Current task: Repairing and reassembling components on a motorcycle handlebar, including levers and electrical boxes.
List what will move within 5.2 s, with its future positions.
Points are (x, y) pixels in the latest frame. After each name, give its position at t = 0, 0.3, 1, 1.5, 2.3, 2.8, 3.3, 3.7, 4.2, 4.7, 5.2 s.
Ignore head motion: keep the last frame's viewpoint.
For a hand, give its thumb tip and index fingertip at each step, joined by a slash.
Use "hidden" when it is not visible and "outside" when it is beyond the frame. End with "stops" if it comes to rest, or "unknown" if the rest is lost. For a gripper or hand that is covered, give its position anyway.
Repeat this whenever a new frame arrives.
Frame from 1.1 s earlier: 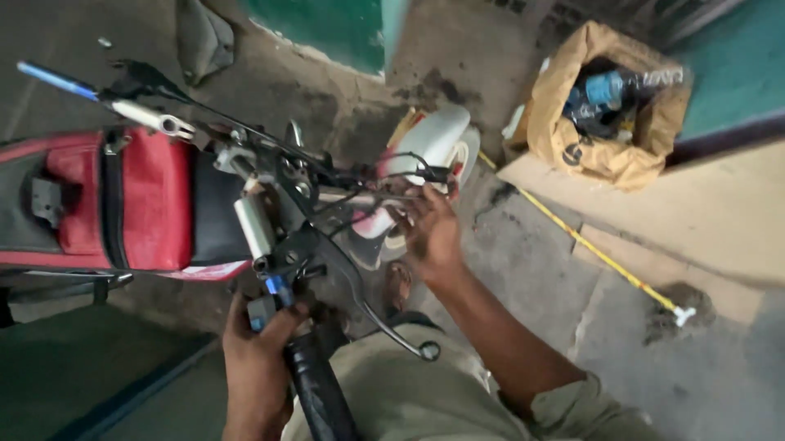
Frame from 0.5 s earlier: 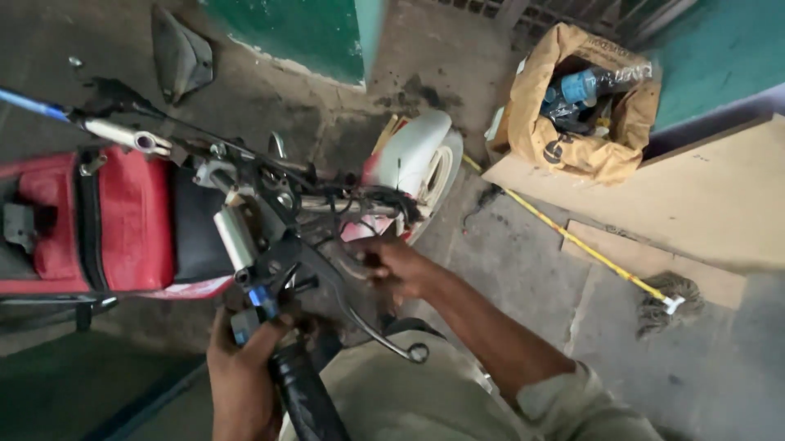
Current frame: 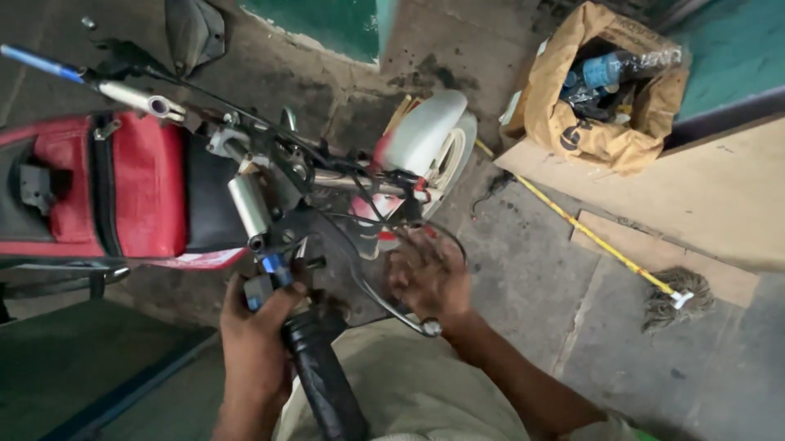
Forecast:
motorcycle handlebar: (235, 147) (238, 148) (236, 152) (217, 167) (243, 164) (240, 174) (241, 168) (254, 173) (254, 173) (256, 179) (262, 175)
black cable: (429, 228) (445, 217) (472, 233) (470, 233) (339, 265) (456, 258) (387, 255) (412, 262) (423, 298) (426, 166) (432, 241)
left hand: (295, 289)/(278, 270) (292, 285)/(274, 261) (291, 291)/(276, 263) (208, 358)/(200, 325) (214, 354)/(213, 317) (200, 364)/(197, 329) (210, 361)/(203, 327) (219, 361)/(218, 331) (223, 357)/(219, 326) (223, 360)/(219, 329) (232, 361)/(221, 331)
right hand: (439, 242)/(421, 234) (431, 226)/(421, 220) (487, 246)/(470, 239) (513, 225)/(497, 218) (315, 291)/(325, 251) (440, 252)/(431, 239) (383, 236)/(384, 203) (447, 283)/(426, 268) (429, 309)/(421, 297) (442, 180)/(433, 165) (441, 266)/(439, 259)

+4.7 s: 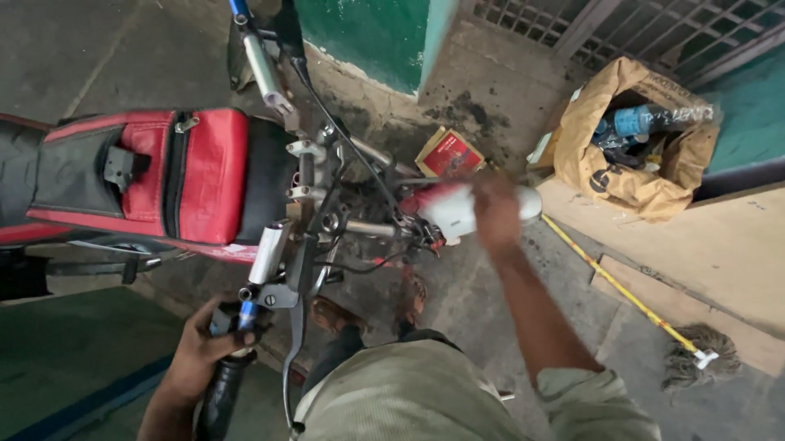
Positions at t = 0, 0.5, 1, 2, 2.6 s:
black cable: (464, 181) (463, 249) (401, 304) (382, 174) (470, 229)
left hand: (249, 334)/(249, 305) (256, 338)/(248, 309) (259, 334)/(248, 300) (264, 335)/(259, 305) (271, 334)/(264, 308)
right hand: (477, 197)/(470, 181) (469, 274)/(468, 268) (415, 353)/(425, 350) (373, 182)/(385, 156) (458, 227)/(442, 219)

